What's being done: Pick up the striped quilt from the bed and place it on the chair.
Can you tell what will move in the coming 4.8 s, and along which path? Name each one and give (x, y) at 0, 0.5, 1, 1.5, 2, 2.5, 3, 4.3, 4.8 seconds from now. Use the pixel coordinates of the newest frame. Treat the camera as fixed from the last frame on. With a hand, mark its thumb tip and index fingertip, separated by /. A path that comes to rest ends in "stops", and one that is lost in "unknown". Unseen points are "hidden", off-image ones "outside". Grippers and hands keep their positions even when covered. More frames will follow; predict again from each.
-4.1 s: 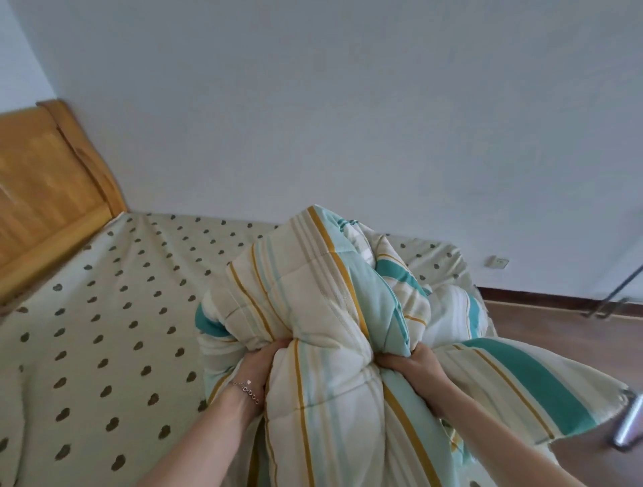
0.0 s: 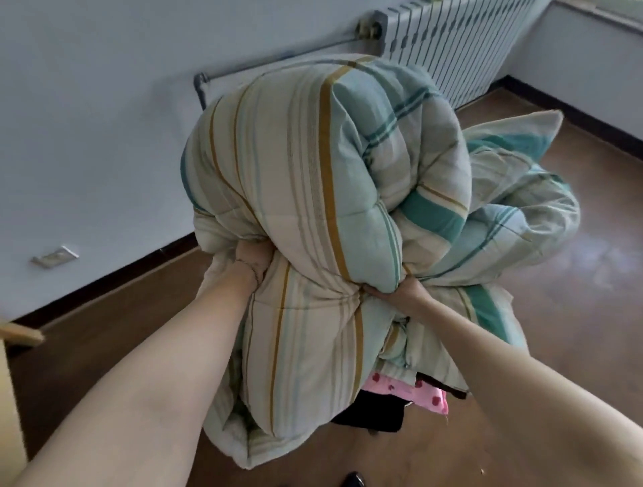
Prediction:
striped quilt: (342, 251) (342, 275) (333, 296) (320, 303) (336, 273) (325, 297) (313, 290) (326, 301) (352, 268)
left hand: (259, 240)/(251, 240) (251, 276)/(247, 275) (217, 298)/(195, 298) (197, 217)/(156, 241) (273, 152)/(259, 145) (294, 258)/(249, 245) (387, 252)/(370, 209) (334, 248)/(310, 190) (432, 164)/(417, 129)
right hand: (359, 287)/(381, 268) (358, 331)/(375, 318) (334, 362)/(366, 328) (429, 306)/(455, 278) (444, 165)/(457, 111) (390, 310)/(411, 261) (384, 319)/(402, 282) (420, 308)/(457, 236) (524, 228)/(533, 173)

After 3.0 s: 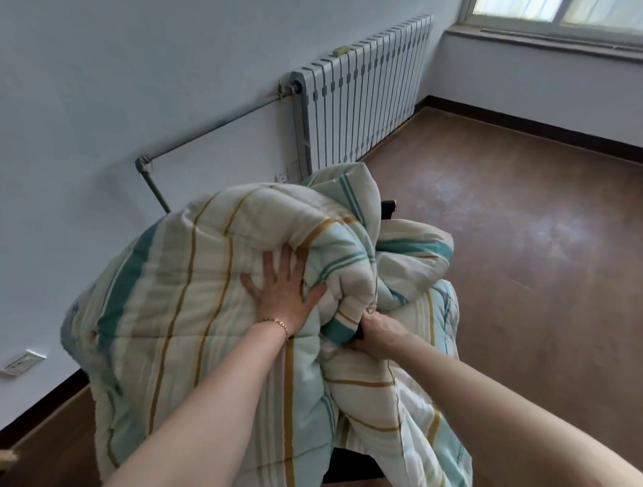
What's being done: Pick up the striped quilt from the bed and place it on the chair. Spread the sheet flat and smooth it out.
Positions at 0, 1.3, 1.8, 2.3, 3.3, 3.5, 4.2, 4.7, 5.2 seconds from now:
striped quilt: (276, 331) (284, 344) (301, 302) (288, 323) (276, 371) (250, 318) stops
left hand: (323, 281)/(302, 247) (275, 289)/(243, 243) (334, 201)/(317, 174) (321, 278)/(306, 262) (239, 307)/(217, 262) (168, 349)/(152, 308) unknown
right hand: (341, 342)/(353, 304) (364, 324)/(379, 253) (430, 233)/(422, 188) (398, 281)/(378, 259) (316, 296)/(318, 263) (265, 316)/(261, 292) outside unknown

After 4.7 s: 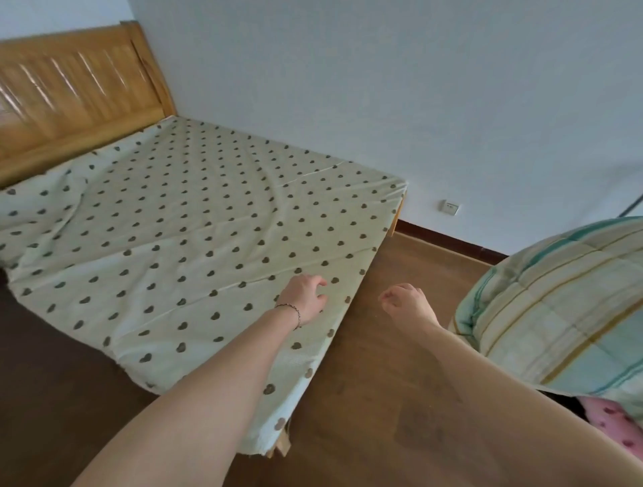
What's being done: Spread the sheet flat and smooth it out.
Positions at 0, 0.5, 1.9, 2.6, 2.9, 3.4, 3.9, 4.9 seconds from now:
heart-patterned bed sheet: (206, 241) (206, 241) (223, 282) (206, 301) (181, 292) (163, 265) (167, 237) (120, 233)
left hand: (324, 291)/(325, 278) (243, 299)/(246, 288) (207, 388)/(225, 360) (187, 406)/(194, 399) (122, 356)/(132, 344) (114, 352)/(123, 340) (112, 315)/(122, 291) (51, 302)/(75, 271)
right hand: (388, 301)/(379, 301) (308, 307)/(301, 308) (232, 395)/(246, 368) (229, 430)/(232, 423) (160, 385)/(177, 371) (140, 366)/(158, 370) (141, 322)/(163, 295) (71, 297)/(105, 277)

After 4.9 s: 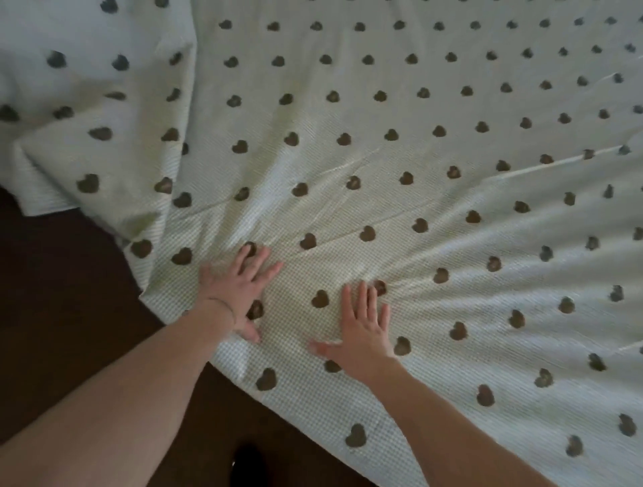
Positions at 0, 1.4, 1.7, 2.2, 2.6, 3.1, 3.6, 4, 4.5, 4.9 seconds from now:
heart-patterned bed sheet: (382, 181) (271, 25) (248, 1) outside outside outside outside outside outside outside
left hand: (259, 341)/(278, 261) (132, 173)/(160, 148) (44, 67)/(58, 21) (43, 24)/outside outside (70, 15)/(86, 3) (95, 42)/(68, 13) (98, 54)/(83, 33) outside/(17, 1) outside
right hand: (308, 342)/(352, 285) (160, 197)/(196, 173) (152, 216)/(187, 189) (132, 77)/(145, 97) (122, 89)/(136, 103) (114, 48)/(120, 58) outside outside/(131, 14) outside outside

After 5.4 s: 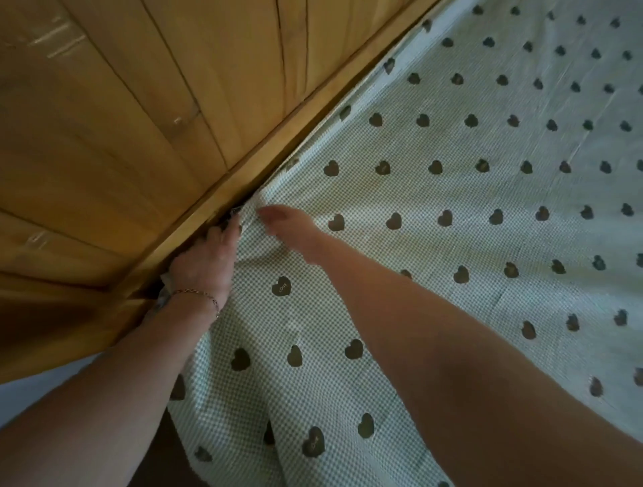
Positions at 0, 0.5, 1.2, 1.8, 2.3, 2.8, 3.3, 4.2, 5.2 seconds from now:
heart-patterned bed sheet: (462, 221) (478, 259) (517, 321) (461, 337) (403, 260) (401, 261) (388, 285) (341, 291) (372, 252)
left hand: (220, 255)/(232, 210) (219, 264)/(238, 228) (212, 304)/(257, 256) (181, 320)/(203, 300) (166, 301)/(207, 248) (172, 326)/(187, 296) (173, 388)/(152, 386) (95, 380)/(89, 379) (187, 360)/(156, 323)
right hand: (269, 226)/(260, 212) (332, 317)/(342, 264) (343, 458)/(338, 384) (210, 406)/(209, 357) (235, 222)/(233, 225) (198, 320)/(192, 280) (177, 311)/(181, 320) (180, 353)/(159, 330) (214, 288)/(184, 266)

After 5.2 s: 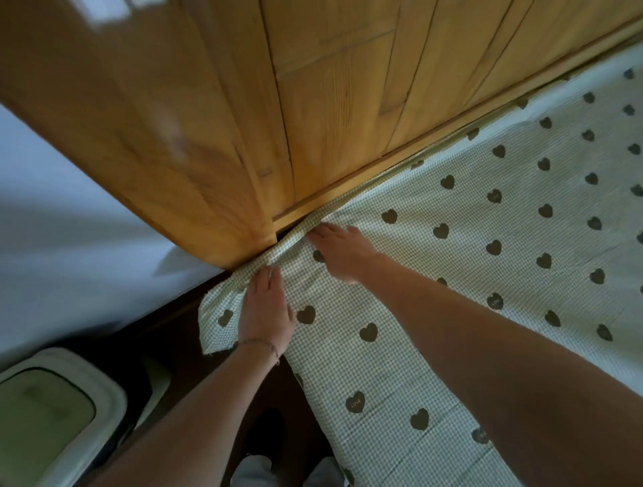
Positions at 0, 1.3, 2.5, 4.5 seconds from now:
heart-patterned bed sheet: (482, 261) (441, 262) (508, 296) (471, 334)
left hand: (287, 302)/(273, 262) (294, 281)/(274, 283) (319, 281)/(274, 273) unknown
right hand: (326, 250)/(306, 225) (283, 277)/(259, 259) (295, 238)/(258, 224) (263, 228)/(293, 251)

